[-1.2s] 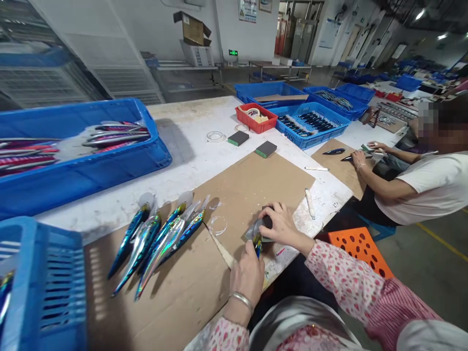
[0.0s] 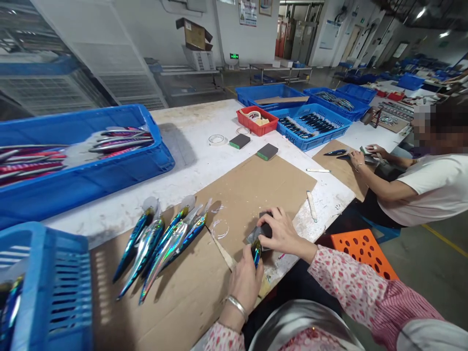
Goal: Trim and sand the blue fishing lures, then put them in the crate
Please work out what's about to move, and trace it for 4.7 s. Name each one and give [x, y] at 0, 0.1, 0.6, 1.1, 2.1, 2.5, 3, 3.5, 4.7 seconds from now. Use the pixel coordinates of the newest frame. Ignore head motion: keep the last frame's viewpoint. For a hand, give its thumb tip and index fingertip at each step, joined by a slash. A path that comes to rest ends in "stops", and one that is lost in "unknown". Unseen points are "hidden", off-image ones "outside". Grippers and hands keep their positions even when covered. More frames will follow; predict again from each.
blue and gold fishing lure: [256, 255] [257, 253] [250, 257] [241, 253] stops
dark gray sanding sponge: [266, 228] [270, 210] [279, 199] [253, 215] [248, 218] [246, 219] [266, 212] [257, 214] [242, 218]
left hand: [257, 261]/[252, 247] [257, 261]/[251, 247] [250, 261]/[249, 246] [245, 258]/[246, 248] [245, 258]/[245, 248] [245, 258]/[244, 248] [245, 257]/[246, 250] [245, 258]/[244, 251] [242, 256]/[241, 251]
right hand: [262, 227]/[261, 217] [263, 222]/[262, 213] [273, 203]/[273, 194] [254, 226]/[251, 216] [251, 227]/[249, 217] [249, 228]/[247, 217] [256, 224]/[254, 214] [257, 225]/[254, 216] [240, 229]/[238, 218]

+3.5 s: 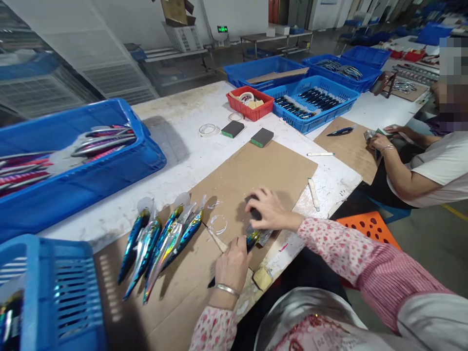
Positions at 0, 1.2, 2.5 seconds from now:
blue and gold fishing lure: [243, 250] [243, 251] [254, 247]
dark gray sanding sponge: [254, 209] [239, 214] [265, 204]
left hand: [246, 253]/[245, 245] [243, 251]/[241, 246] [259, 248]/[252, 236]
right hand: [255, 220]/[251, 211] [237, 226]/[234, 214] [259, 212]/[259, 203]

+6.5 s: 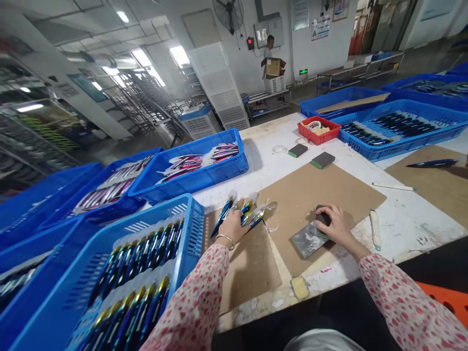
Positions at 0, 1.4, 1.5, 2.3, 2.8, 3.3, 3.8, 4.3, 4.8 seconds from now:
blue lure with silver and pink belly: [243, 218] [302, 240] [300, 244] [284, 246] stops
dark gray sanding sponge: [323, 217] [342, 218] stops
white-handled trimming knife: [375, 229] [377, 221] [379, 218] [343, 228] [323, 218] [314, 213] [313, 213] [313, 214] [319, 213]
left hand: [248, 224]/[243, 217] [309, 244]/[307, 236] [307, 248]/[306, 238] [306, 246]/[305, 239] [306, 246]/[300, 238] stops
right hand: [318, 221]/[317, 214] [380, 230]/[375, 221] [379, 224]/[372, 217] [326, 232]/[326, 230] [314, 229]/[313, 231] [308, 226]/[311, 231] [308, 228]/[311, 232] [308, 228]/[311, 232] [311, 226]/[312, 230]

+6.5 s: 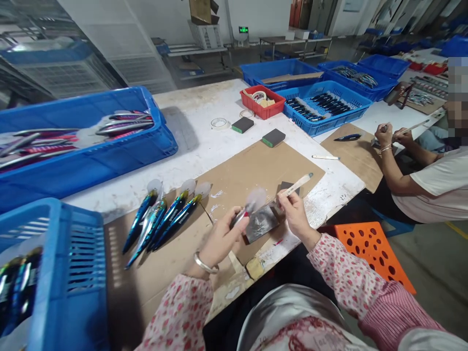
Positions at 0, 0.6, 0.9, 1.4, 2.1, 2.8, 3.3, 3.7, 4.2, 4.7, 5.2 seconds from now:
blue lure with silver and pink belly: [231, 226] [237, 233] [232, 231] stops
white-handled trimming knife: [295, 187] [308, 193] [287, 224] [279, 231] [278, 232] [279, 232] [280, 233] [278, 233] [280, 232] [278, 233] [281, 230]
left hand: [249, 218]/[249, 213] [253, 220]/[254, 223] [251, 219]/[250, 225] stops
right hand: [281, 195]/[279, 198] [289, 193]/[288, 194] [266, 220]/[269, 220] [263, 222]/[266, 223] [260, 222]/[264, 223] [261, 223]/[266, 225] [260, 224]/[266, 226] [260, 221]/[264, 224] [262, 224]/[267, 226] stops

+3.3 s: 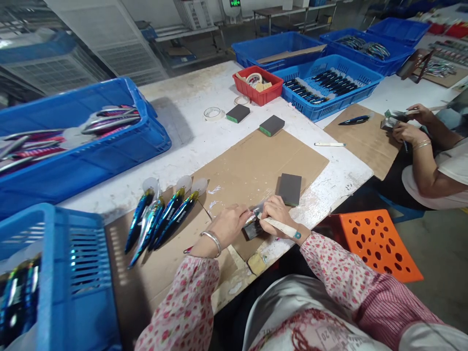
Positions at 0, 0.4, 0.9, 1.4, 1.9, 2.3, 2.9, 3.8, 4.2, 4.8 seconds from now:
white-handled trimming knife: [281, 227] [279, 227] [281, 226] [279, 228] [282, 225] [280, 227] [281, 222] [283, 215] [279, 225] [280, 222]

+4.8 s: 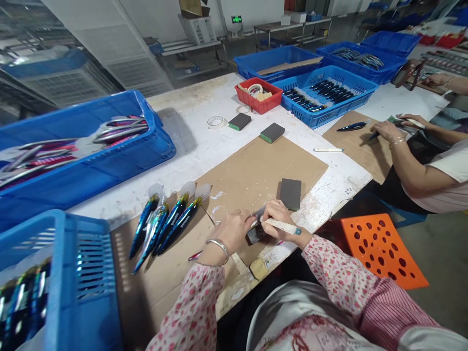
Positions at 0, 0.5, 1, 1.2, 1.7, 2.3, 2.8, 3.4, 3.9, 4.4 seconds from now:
blue lure with silver and pink belly: [232, 232] [232, 232] [233, 231] [237, 235] [243, 240] [249, 245] [247, 239] [246, 241] [247, 242] [250, 243]
dark gray sanding sponge: [290, 194] [290, 194] [290, 194] [290, 194] [278, 189] [261, 206] [265, 186] [268, 187] [263, 199] [262, 203]
white-handled trimming knife: [282, 226] [279, 230] [314, 199] [315, 189] stops
left hand: [254, 217]/[249, 224] [254, 217]/[250, 223] [253, 219]/[251, 221] [251, 227]/[253, 222] [255, 239]/[256, 225] [258, 235]/[256, 229] stops
right hand: [265, 222]/[269, 223] [264, 224]/[268, 224] [300, 191]/[300, 190] [316, 181]/[310, 174] [270, 206]/[269, 184] [254, 202]/[256, 197] [258, 201]/[259, 196] [262, 202]/[262, 198] [258, 202]/[258, 198] [258, 202]/[258, 198]

